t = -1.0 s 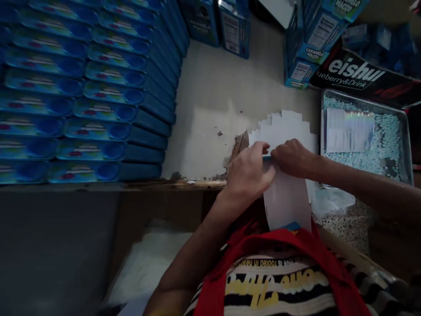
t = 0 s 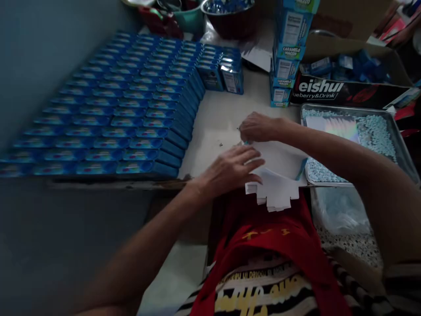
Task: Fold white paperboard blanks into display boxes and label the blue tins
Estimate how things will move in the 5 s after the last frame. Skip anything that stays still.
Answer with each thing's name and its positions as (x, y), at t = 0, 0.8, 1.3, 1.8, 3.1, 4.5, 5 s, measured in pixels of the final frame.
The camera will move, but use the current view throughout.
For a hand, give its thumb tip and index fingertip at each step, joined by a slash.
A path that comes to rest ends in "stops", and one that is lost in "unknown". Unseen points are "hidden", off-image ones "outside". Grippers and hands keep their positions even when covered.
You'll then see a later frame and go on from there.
white and blue paperboard display box: (276, 160) (262, 150) (266, 149) (255, 163) (261, 155) (253, 94) (253, 94)
left hand: (261, 170)/(260, 160) (264, 165)/(262, 160) (263, 162)/(260, 162) (256, 145)/(257, 151) (254, 164)/(249, 165) (256, 158)/(250, 133) (255, 147)/(250, 137)
right hand: (248, 136)/(249, 140) (273, 160)/(273, 160) (267, 161)/(275, 159) (282, 157)/(279, 162) (268, 171)/(268, 167) (275, 158)/(282, 130) (276, 149)/(279, 132)

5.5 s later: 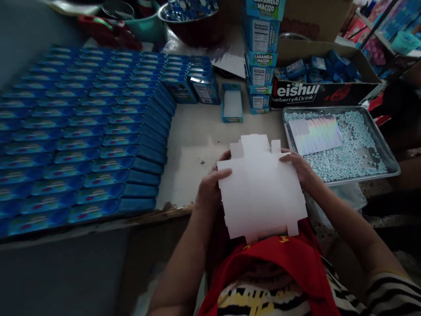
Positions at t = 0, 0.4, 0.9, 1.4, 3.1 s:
left hand: (229, 168)/(237, 156) (251, 154)/(253, 150) (247, 146)/(248, 146) (247, 159)/(252, 142) (240, 172)/(243, 161)
right hand: (280, 159)/(275, 153) (265, 151)/(264, 155) (265, 145)/(260, 144) (255, 155)/(254, 153) (269, 174)/(260, 157)

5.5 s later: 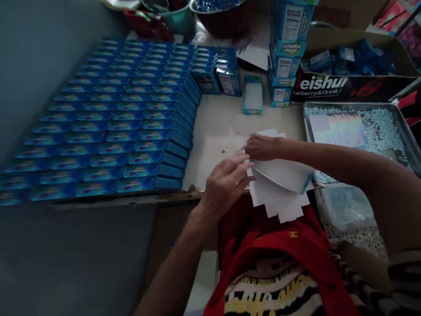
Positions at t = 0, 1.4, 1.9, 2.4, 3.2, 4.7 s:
white and blue paperboard display box: (282, 170) (272, 163) (268, 157) (270, 162) (254, 107) (248, 73)
white and blue paperboard display box: (280, 198) (280, 198) (280, 198) (280, 198) (280, 198) (278, 173)
left hand: (254, 173)/(255, 160) (270, 170)/(265, 169) (264, 137)/(268, 132) (257, 172)/(260, 170) (239, 129)/(226, 112) (261, 131)/(253, 128)
right hand: (248, 156)/(252, 159) (284, 186)/(282, 182) (282, 163)/(274, 165) (275, 177)/(273, 175) (260, 128)/(263, 130) (291, 145)/(291, 135)

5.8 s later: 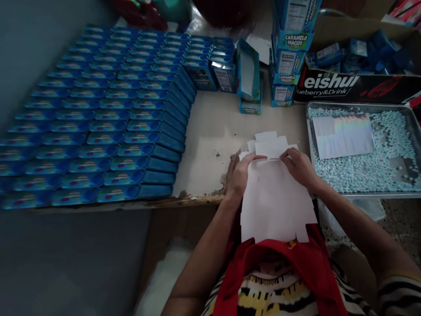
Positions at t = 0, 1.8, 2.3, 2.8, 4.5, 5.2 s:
white and blue paperboard display box: (273, 198) (261, 167) (263, 170) (283, 208) (278, 184) (265, 164)
left hand: (253, 151)/(265, 161) (217, 190)/(209, 177) (238, 158)/(236, 151) (260, 178)/(264, 171) (252, 195)/(257, 196) (266, 179)/(264, 173)
right hand: (282, 155)/(280, 159) (286, 160)/(296, 160) (262, 144)/(265, 137) (285, 177)/(276, 168) unknown

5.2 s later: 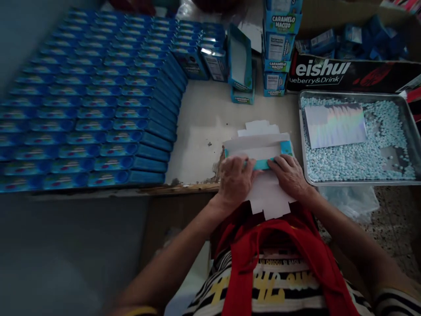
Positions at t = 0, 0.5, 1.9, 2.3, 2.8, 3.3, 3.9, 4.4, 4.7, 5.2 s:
white and blue paperboard display box: (258, 154) (258, 152) (253, 146) (251, 147) (253, 148) (259, 161) (258, 148) (259, 149) (260, 150) (225, 74)
left hand: (258, 167)/(256, 162) (257, 168)/(255, 168) (242, 161)/(243, 163) (249, 164)/(249, 162) (248, 164)/(249, 163) (252, 138)/(253, 146) (251, 151)/(251, 147) (255, 163)/(253, 161) (256, 162)/(252, 163) (211, 123)/(204, 114)
right hand: (275, 169)/(266, 162) (269, 168)/(271, 168) (273, 178)/(279, 162) (271, 172)/(278, 162) (260, 165)/(270, 165) (279, 156)/(274, 159) (265, 156)/(261, 154) (267, 162)/(268, 162) (264, 162)/(271, 162) (244, 105)/(247, 110)

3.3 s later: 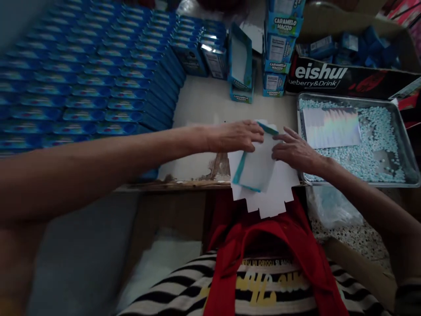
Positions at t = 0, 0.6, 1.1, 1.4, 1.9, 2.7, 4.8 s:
white and blue paperboard display box: (257, 160) (256, 147) (257, 148) (258, 150) (228, 72) (235, 44) (235, 44)
white paperboard box blank: (273, 191) (273, 191) (273, 191) (273, 191) (273, 191) (263, 170) (266, 184)
left hand: (250, 137)/(251, 145) (249, 149)/(249, 146) (252, 162)/(251, 160) (254, 162)/(249, 162) (211, 119)/(203, 111) (250, 124)/(249, 121) (246, 128)/(253, 133)
right hand: (277, 156)/(272, 158) (263, 155)/(259, 153) (265, 162)/(266, 161) (261, 161)/(268, 162) (245, 103)/(247, 109) (270, 133)/(275, 112) (271, 142)/(266, 146)

